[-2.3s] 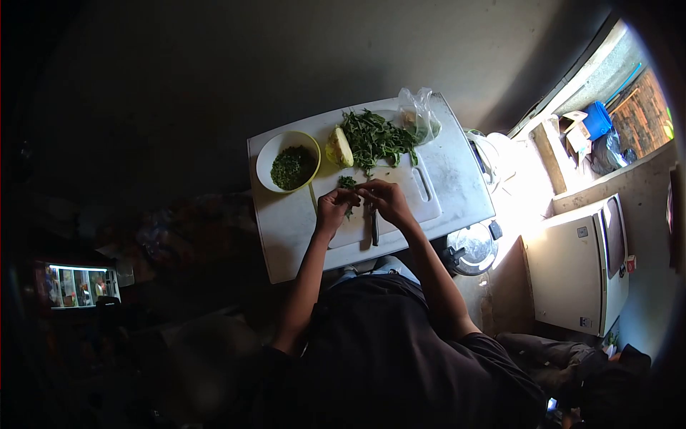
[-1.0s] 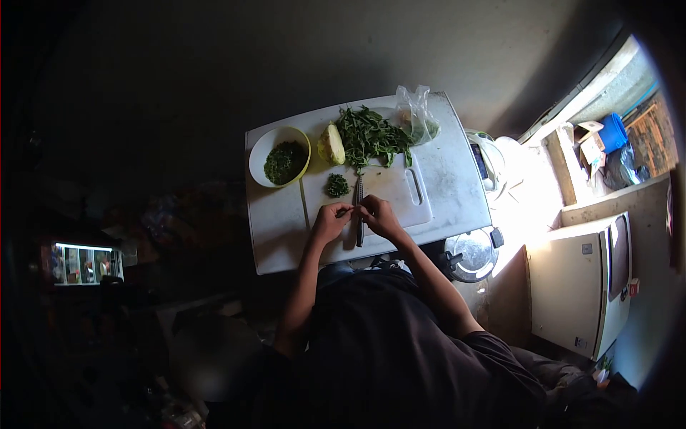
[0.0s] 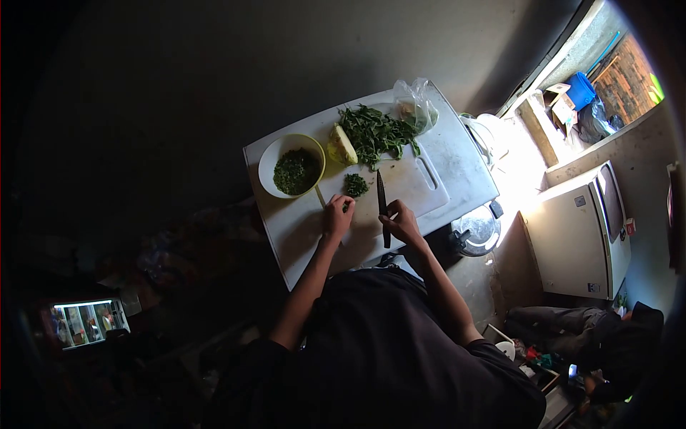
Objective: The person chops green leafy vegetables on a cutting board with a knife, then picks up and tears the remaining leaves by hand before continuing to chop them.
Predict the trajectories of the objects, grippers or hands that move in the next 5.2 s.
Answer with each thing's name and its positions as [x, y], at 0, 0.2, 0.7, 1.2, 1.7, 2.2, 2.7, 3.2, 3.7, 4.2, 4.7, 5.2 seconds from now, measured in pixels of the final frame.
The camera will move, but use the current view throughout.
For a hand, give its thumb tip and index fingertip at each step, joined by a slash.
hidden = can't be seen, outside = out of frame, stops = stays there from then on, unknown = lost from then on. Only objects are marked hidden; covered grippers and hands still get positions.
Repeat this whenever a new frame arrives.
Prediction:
kitchen knife: [384, 209] [373, 214] [366, 211] [362, 213] [359, 214] [363, 211] [359, 215] stops
right hand: [381, 214]/[388, 207] [372, 219]/[378, 211] [369, 217]/[371, 211] [372, 225]/[361, 206] [368, 220]/[356, 202] [373, 221]/[362, 203] [371, 228]/[360, 211] stops

